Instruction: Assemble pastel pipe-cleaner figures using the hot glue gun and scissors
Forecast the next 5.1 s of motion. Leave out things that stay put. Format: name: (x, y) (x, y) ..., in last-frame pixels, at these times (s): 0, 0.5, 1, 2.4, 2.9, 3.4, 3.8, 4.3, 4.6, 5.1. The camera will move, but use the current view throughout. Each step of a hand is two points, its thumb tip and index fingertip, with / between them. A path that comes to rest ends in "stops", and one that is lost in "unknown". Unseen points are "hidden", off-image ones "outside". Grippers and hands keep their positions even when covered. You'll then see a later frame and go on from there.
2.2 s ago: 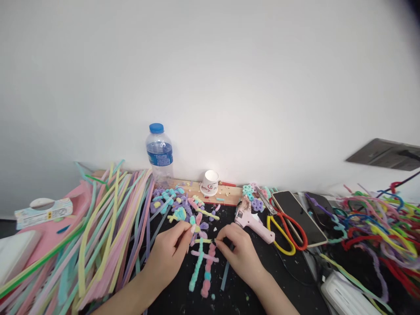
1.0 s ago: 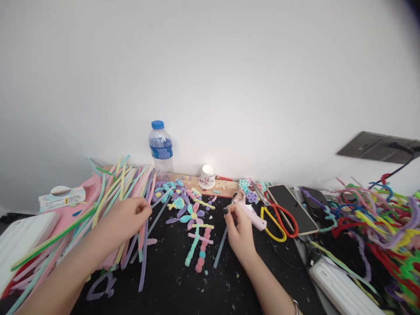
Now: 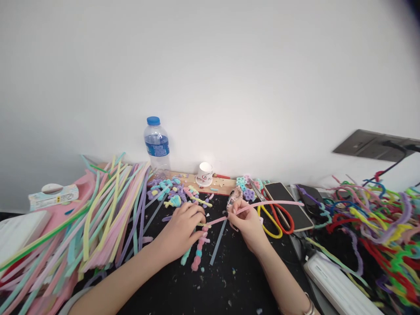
mint and pink pipe-cleaner figure with crossbars: (196, 243) (195, 248) (193, 256) (191, 261) (190, 261) (191, 263) (194, 263) (196, 244) (197, 243) (200, 246)
long pink pipe cleaner: (253, 206) (248, 217) (269, 215) (259, 205) (266, 207) (264, 206) (257, 205) (279, 217) (286, 229) (287, 223)
left hand: (203, 228)/(206, 228) (208, 234)/(207, 236) (209, 247)/(211, 247) (211, 251)/(209, 254) (210, 251)/(209, 257) (210, 250)/(209, 261) (211, 245)/(211, 254) (206, 225)/(207, 232) (206, 224)/(204, 234) (208, 228)/(207, 231)
right hand: (226, 213)/(236, 213) (228, 225)/(235, 224) (225, 234)/(221, 239) (218, 228)/(217, 239) (217, 228)/(218, 240) (216, 229)/(216, 236) (215, 228)/(218, 234) (213, 230)/(213, 239) (213, 231)/(211, 239) (215, 226)/(213, 228)

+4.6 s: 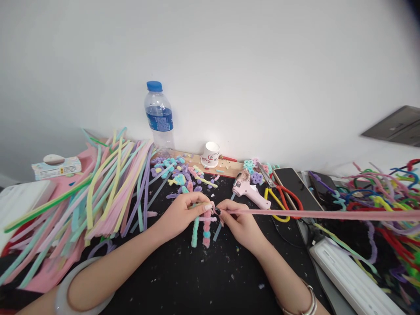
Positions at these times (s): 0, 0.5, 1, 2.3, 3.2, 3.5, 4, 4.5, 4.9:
mint and pink pipe-cleaner figure with crossbars: (202, 221) (205, 224) (204, 237) (203, 248) (206, 248) (206, 245) (207, 243) (207, 248) (209, 241)
long pink pipe cleaner: (302, 214) (304, 208) (282, 219) (281, 224) (286, 225) (292, 238) (282, 240) (279, 231) (282, 232)
left hand: (212, 203)/(209, 213) (214, 208)/(213, 210) (218, 219)/(217, 226) (218, 233)/(216, 240) (220, 227)/(216, 239) (219, 223)/(215, 235) (218, 223)/(216, 231) (219, 229)/(211, 238) (217, 218)/(222, 219)
right hand: (219, 210)/(216, 218) (222, 206)/(219, 208) (221, 211)/(222, 212) (215, 219)/(218, 220) (217, 214)/(219, 214) (219, 214)/(219, 212) (216, 215)/(219, 216) (213, 220)/(216, 221) (220, 209)/(222, 212)

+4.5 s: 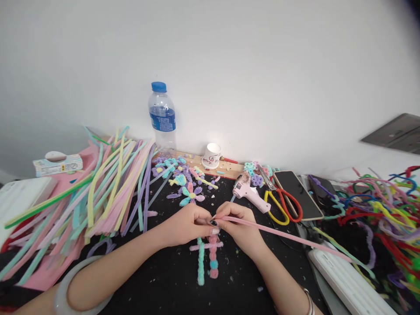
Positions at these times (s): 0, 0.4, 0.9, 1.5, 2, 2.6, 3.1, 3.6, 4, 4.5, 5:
mint and pink pipe-cleaner figure with crossbars: (207, 249) (209, 242) (211, 230) (209, 228) (208, 225) (208, 225) (208, 224) (208, 225) (210, 226) (210, 224) (213, 218)
long pink pipe cleaner: (279, 234) (282, 235) (280, 250) (271, 262) (262, 269) (266, 265) (260, 262) (253, 261) (238, 261) (241, 260) (289, 240)
left hand: (219, 230)/(211, 239) (218, 219)/(222, 220) (216, 213)/(215, 206) (215, 210)/(211, 211) (214, 210)/(214, 208) (214, 209)/(214, 209) (213, 209)/(216, 206) (211, 205)/(213, 202) (213, 206)/(216, 210) (212, 205)/(215, 208) (212, 215)/(218, 199)
right hand: (214, 221)/(216, 222) (220, 210)/(223, 214) (222, 210)/(221, 209) (225, 209)/(220, 210) (220, 212)/(214, 212) (227, 215)/(225, 223) (222, 212)/(219, 214) (228, 205)/(223, 207) (225, 210)/(217, 216) (227, 206)/(223, 208) (227, 205)/(230, 205)

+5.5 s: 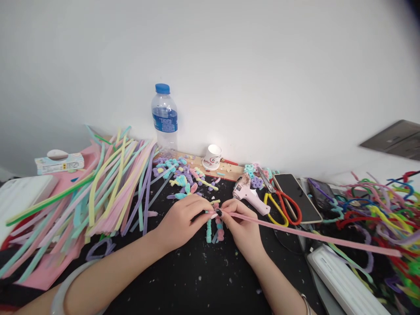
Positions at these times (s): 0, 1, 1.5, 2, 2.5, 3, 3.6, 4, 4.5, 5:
long pink pipe cleaner: (299, 233) (309, 235) (309, 216) (294, 205) (284, 245) (284, 248) (291, 246) (295, 246) (275, 216) (281, 218)
right hand: (221, 211)/(223, 219) (228, 207)/(231, 220) (226, 207)/(229, 220) (227, 204)/(232, 215) (233, 200)/(231, 198) (229, 204)/(225, 203) (228, 206)/(224, 204) (227, 206)/(222, 205) (232, 201)/(229, 198) (231, 202)/(228, 199)

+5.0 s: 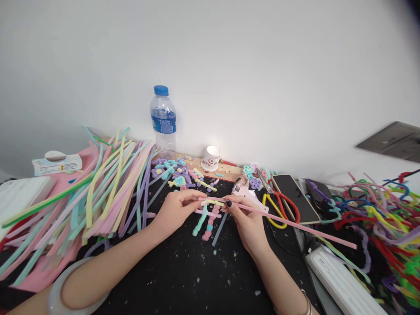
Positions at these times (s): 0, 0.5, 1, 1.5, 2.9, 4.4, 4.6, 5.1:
mint and pink pipe-cleaner figure with crossbars: (207, 217) (208, 217) (208, 219) (209, 219) (211, 228) (209, 217) stops
long pink pipe cleaner: (279, 219) (300, 237) (289, 247) (282, 215) (289, 226) (273, 212) (272, 212) (273, 207)
left hand: (205, 201)/(208, 198) (205, 197)/(211, 198) (208, 201)/(210, 203) (208, 200)/(210, 203) (210, 216)/(214, 217) (207, 206)/(209, 204) (207, 204)/(205, 199) (208, 204)/(206, 196)
right hand: (229, 203)/(226, 200) (233, 202)/(232, 204) (227, 205)/(227, 209) (227, 202)/(229, 207) (222, 209)/(224, 214) (228, 201)/(230, 205) stops

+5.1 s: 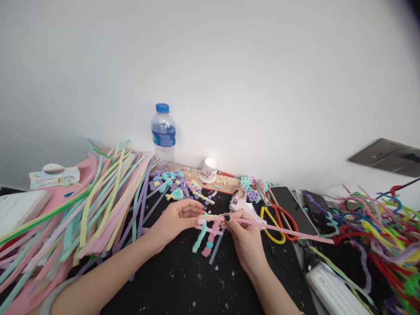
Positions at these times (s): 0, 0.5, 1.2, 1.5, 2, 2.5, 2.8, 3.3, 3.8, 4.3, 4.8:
mint and pink pipe-cleaner figure with crossbars: (207, 232) (205, 229) (204, 234) (206, 237) (202, 222) (203, 223) (201, 226) (201, 226) (200, 225) stops
long pink pipe cleaner: (268, 227) (271, 204) (194, 216) stops
pink hot glue gun: (245, 208) (245, 208) (245, 208) (246, 207) (246, 206) (244, 223) (234, 225) (233, 225) (235, 224) stops
left hand: (205, 220)/(204, 211) (203, 217)/(204, 210) (205, 219)/(202, 220) (207, 222)/(207, 219) (202, 212)/(200, 204) (205, 217)/(205, 211) (207, 218)/(209, 212) (206, 219)/(211, 213) (206, 219)/(207, 211) (203, 218)/(204, 209) (202, 218)/(203, 210)
right hand: (227, 216)/(228, 219) (240, 209)/(239, 204) (252, 218)/(252, 200) (252, 219)/(253, 203) (252, 221)/(250, 201) (236, 231)/(236, 219) (227, 235)/(223, 229) (228, 235)/(225, 239) (228, 233)/(224, 234) (228, 231)/(224, 228) (229, 230)/(224, 228)

